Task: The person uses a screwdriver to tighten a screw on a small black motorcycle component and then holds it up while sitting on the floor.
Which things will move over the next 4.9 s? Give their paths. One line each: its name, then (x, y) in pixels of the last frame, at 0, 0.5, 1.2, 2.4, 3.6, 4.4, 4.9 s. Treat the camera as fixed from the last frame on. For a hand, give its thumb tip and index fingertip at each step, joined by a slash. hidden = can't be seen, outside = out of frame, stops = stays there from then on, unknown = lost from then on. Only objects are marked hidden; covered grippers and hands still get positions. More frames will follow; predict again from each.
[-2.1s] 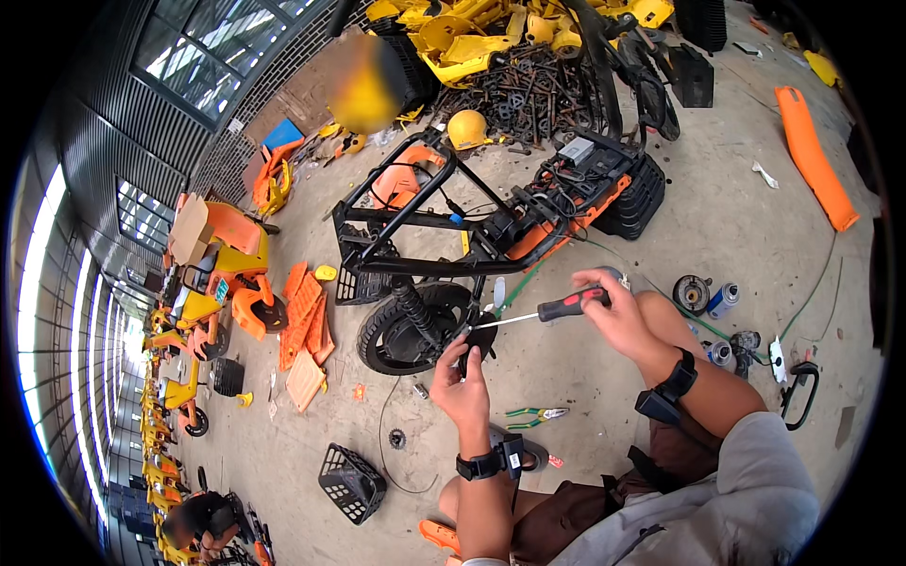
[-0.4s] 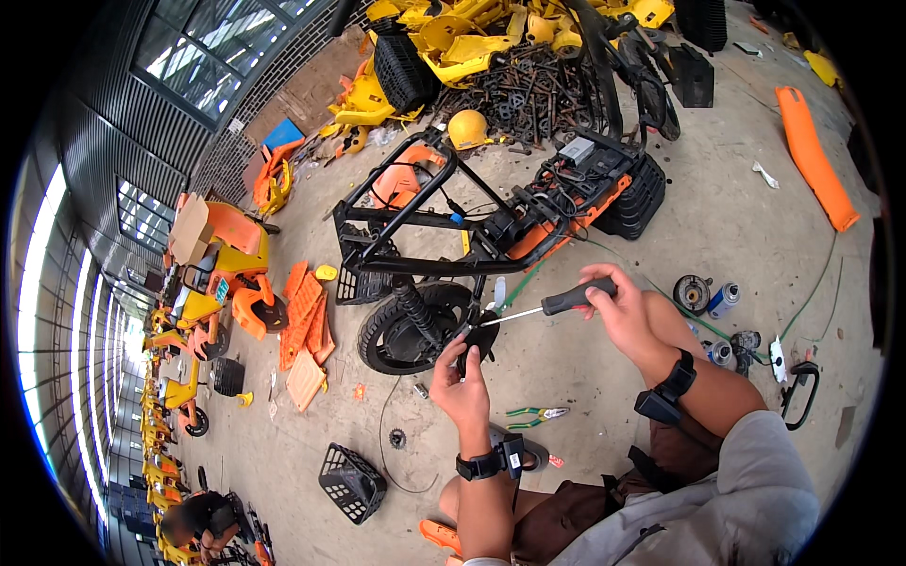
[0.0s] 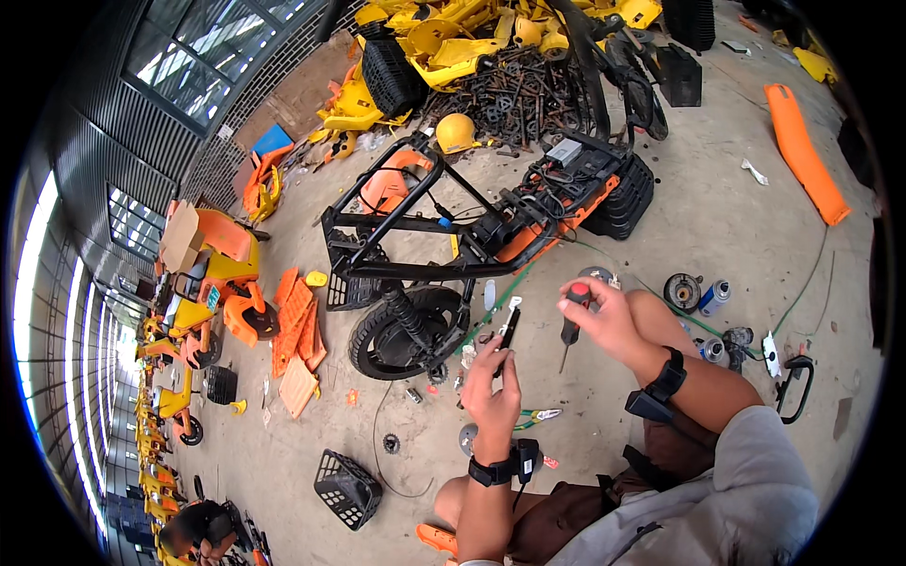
black oval motorcycle component with metal tabs: (507, 335) (536, 334) (537, 338) (529, 346) hidden (529, 347) (533, 345)
left hand: (507, 356)/(504, 351) (535, 360)/(535, 356) (535, 363)/(536, 357) (526, 363)/(527, 361) unknown
right hand: (561, 305)/(562, 295) (546, 335)/(546, 325) (546, 336)/(547, 332) stops

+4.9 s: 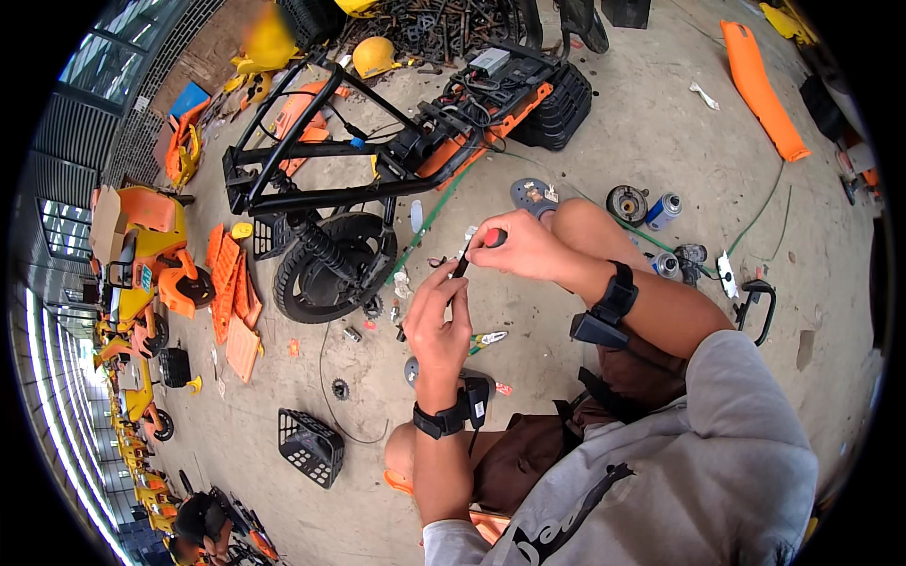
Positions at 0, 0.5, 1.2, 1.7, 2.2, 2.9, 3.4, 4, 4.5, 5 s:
red and black screwdriver: (495, 241) (497, 237) (496, 242) (495, 247) (519, 275) hidden hidden (464, 257) (440, 219) (419, 187)
black oval motorcycle component with metal tabs: (462, 265) (461, 262) (457, 263) (461, 267) (423, 264) (382, 289) (379, 290) (374, 273) (389, 271) (400, 267)
left hand: (460, 285)/(460, 280) (460, 283)/(460, 278) (455, 285)/(455, 280) (458, 287)/(458, 281) (422, 280)/(417, 275) (376, 307)/(364, 303) (366, 305)/(349, 299) (373, 294)/(374, 270) (391, 278)/(381, 242) (399, 253)/(398, 240)
right hand: (472, 258)/(473, 253) (473, 256)/(474, 252) (469, 258)/(471, 255) (473, 261)/(475, 252) (467, 250)/(467, 252) (550, 317)/(552, 323) (559, 324)/(565, 325) (422, 232)/(421, 246) (454, 201)/(435, 171) (454, 160)/(455, 154)

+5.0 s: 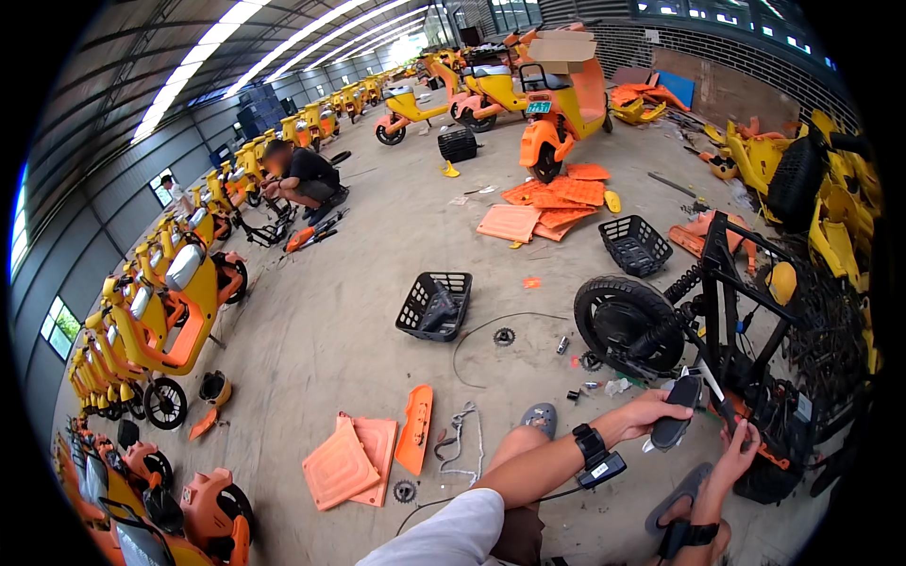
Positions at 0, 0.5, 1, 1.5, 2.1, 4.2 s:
red and black screwdriver: (722, 400) (680, 383) (690, 388) (689, 389) (684, 388) (677, 393)
black oval motorcycle component with metal tabs: (677, 410) (686, 415) (688, 429) (683, 433) (679, 429) (671, 435)
left hand: (690, 410)/(694, 403) (695, 413)/(706, 408) (697, 438)/(699, 432) (691, 444)/(694, 434) (688, 439)/(690, 430) (679, 448)/(683, 437)
right hand: (745, 424)/(746, 421) (721, 422)/(724, 409) outside/(779, 534) outside outside outside

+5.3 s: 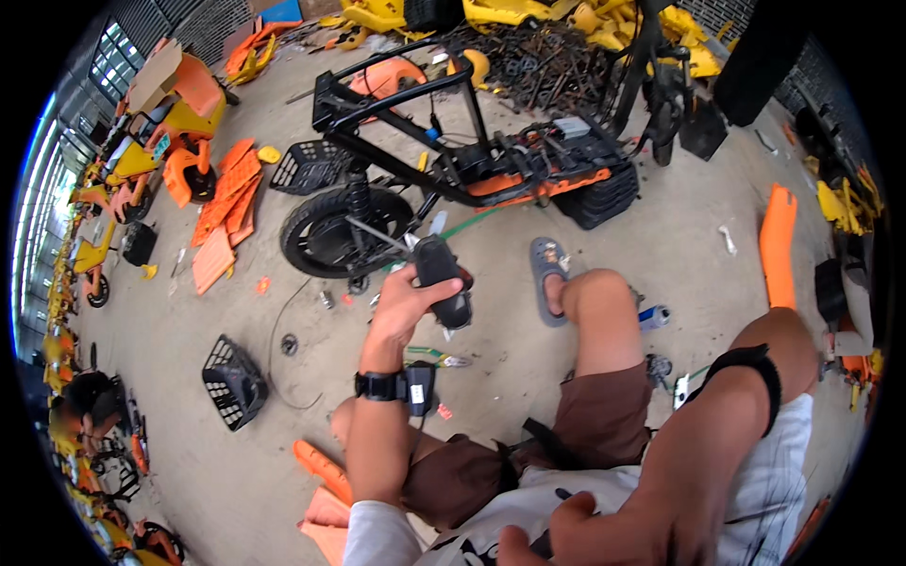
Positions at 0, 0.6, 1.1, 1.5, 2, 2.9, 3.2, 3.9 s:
red and black screwdriver: (406, 249) (373, 250) (405, 244) (426, 212) (440, 230) (447, 231) stops
black oval motorcycle component with metal tabs: (443, 282) (408, 275) (398, 284) (382, 274) (387, 272) (385, 271) (387, 280) (387, 280)
left hand: (449, 287)/(443, 273) (419, 274)/(416, 261) (405, 276)/(403, 265) (389, 263)/(391, 277) (351, 255)/(383, 244) (345, 252)/(374, 234) (349, 254)/(374, 244) (353, 256)/(381, 250)
right hand: (530, 551)/(494, 542) (430, 240)/(419, 234) (438, 232)/(429, 240) (465, 205)/(456, 205) (478, 198)/(476, 206) (485, 198)/(484, 207) stops

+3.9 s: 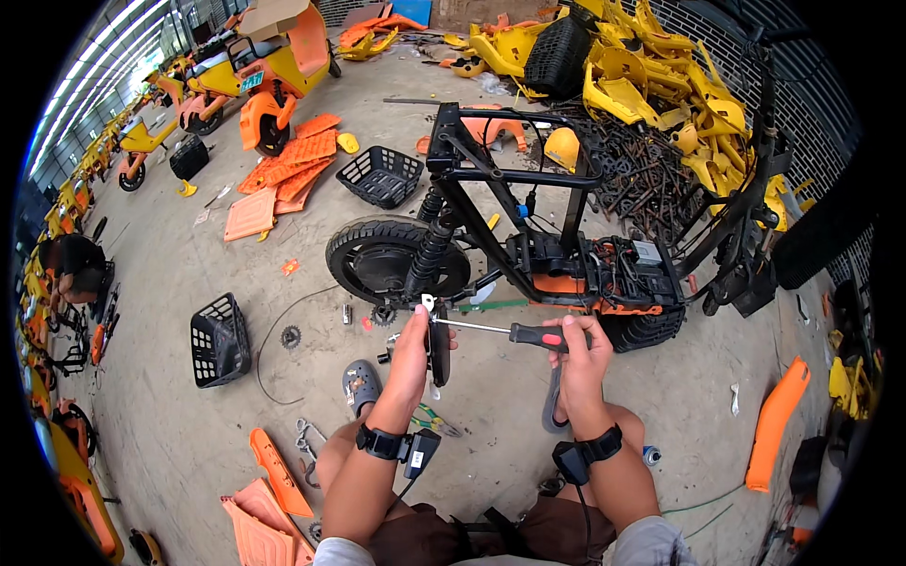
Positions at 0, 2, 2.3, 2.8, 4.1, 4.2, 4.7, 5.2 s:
red and black screwdriver: (518, 333) (500, 323) (493, 325) (499, 324) (500, 322) (493, 323) (496, 323) (513, 317)
black oval motorcycle component with metal tabs: (437, 344) (422, 340) (416, 343) (422, 342) (424, 341) (420, 342) (422, 340) (427, 343)
left hand: (416, 306)/(443, 309) (405, 300)/(428, 313) (396, 302)/(420, 315) (404, 301)/(427, 316) (402, 300)/(429, 316) (397, 300)/(424, 315) (395, 301)/(426, 314) (398, 302)/(433, 310)
right hand: (569, 318)/(564, 327) (556, 308)/(548, 296) (541, 318)/(535, 299) (543, 316)/(542, 301) (549, 310)/(545, 293) (541, 316)/(536, 298) (541, 314)/(540, 300) (563, 311)/(571, 294)

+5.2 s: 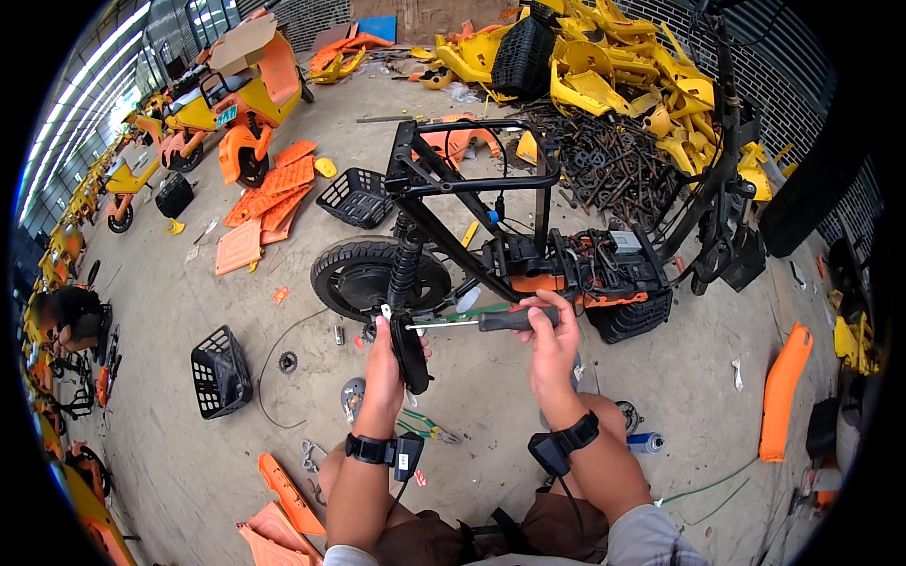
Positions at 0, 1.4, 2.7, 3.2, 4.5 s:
red and black screwdriver: (486, 321) (477, 366) stops
black oval motorcycle component with metal tabs: (409, 354) (450, 376) (444, 373) stops
left hand: (376, 318)/(412, 322) (451, 340)/(455, 341) (446, 341)/(444, 340) stops
right hand: (534, 310)/(541, 292) (462, 359)/(466, 351) stops

